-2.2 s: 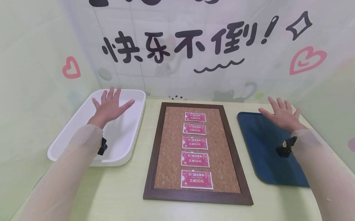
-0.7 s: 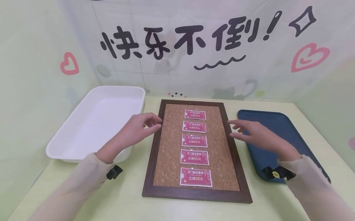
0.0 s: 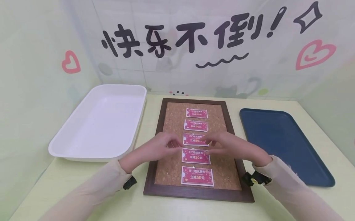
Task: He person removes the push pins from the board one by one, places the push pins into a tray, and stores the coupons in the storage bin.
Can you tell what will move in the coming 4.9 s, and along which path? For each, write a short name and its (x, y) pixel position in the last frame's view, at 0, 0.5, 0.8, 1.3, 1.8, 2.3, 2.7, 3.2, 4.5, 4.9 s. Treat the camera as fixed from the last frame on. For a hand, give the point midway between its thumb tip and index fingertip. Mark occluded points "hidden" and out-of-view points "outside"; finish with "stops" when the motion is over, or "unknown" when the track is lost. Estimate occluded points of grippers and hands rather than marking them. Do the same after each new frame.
left hand: (183, 149) (186, 164) (187, 167) (186, 170) stops
right hand: (204, 149) (197, 161) (195, 165) (194, 168) stops

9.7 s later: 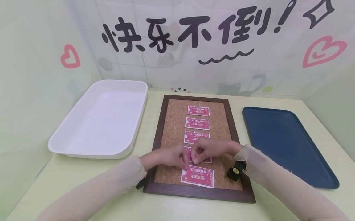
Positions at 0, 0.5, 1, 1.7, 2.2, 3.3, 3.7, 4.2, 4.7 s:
pink coupon: (197, 177) (196, 172) (191, 165) (181, 150) (174, 147) (156, 139) (150, 136) (141, 130) (130, 127)
small metal push pin: (195, 163) (195, 159) (198, 153) (211, 146) (221, 143) (237, 139) (242, 138) (250, 138) (257, 137)
left hand: (188, 170) (185, 165) (180, 158) (170, 145) (163, 141) (147, 130) (140, 125) (130, 120) (120, 117)
right hand: (194, 163) (194, 160) (198, 153) (212, 146) (222, 144) (238, 139) (244, 139) (252, 138) (259, 137)

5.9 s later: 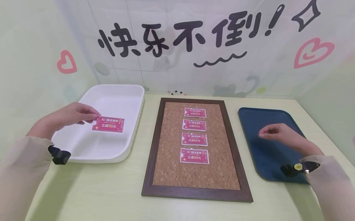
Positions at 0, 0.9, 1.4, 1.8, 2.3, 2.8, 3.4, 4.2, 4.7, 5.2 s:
left hand: (98, 117) (100, 122) (100, 123) (101, 122) (102, 122) (101, 125) (101, 122) (119, 112) (144, 120) (164, 135)
right hand: (262, 136) (262, 136) (260, 135) (261, 134) (265, 134) (265, 135) (265, 133) (243, 125) (223, 130) (208, 138)

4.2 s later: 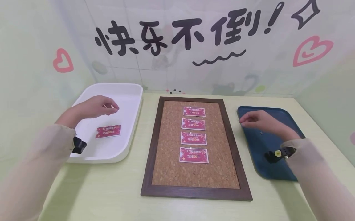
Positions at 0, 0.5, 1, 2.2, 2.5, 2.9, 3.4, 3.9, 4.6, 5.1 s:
left hand: (117, 112) (142, 120) (163, 135) (182, 151) stops
right hand: (243, 124) (223, 129) (207, 138) (190, 147) stops

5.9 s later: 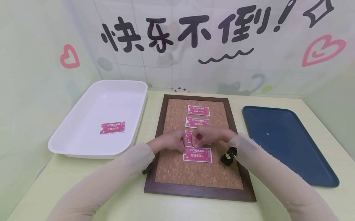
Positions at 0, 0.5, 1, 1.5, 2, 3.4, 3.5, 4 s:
pink coupon: (197, 155) (198, 155) (197, 155) (197, 155) (197, 155) (195, 148) (194, 147) (188, 140)
small metal push pin: (194, 147) (194, 146) (195, 146) (195, 146) (195, 146) (198, 138) (199, 137) (205, 132)
left hand: (187, 151) (188, 151) (188, 149) (188, 149) (188, 149) (185, 144) (185, 143) (178, 136)
right hand: (195, 147) (195, 148) (195, 148) (195, 148) (195, 147) (198, 137) (199, 136) (206, 133)

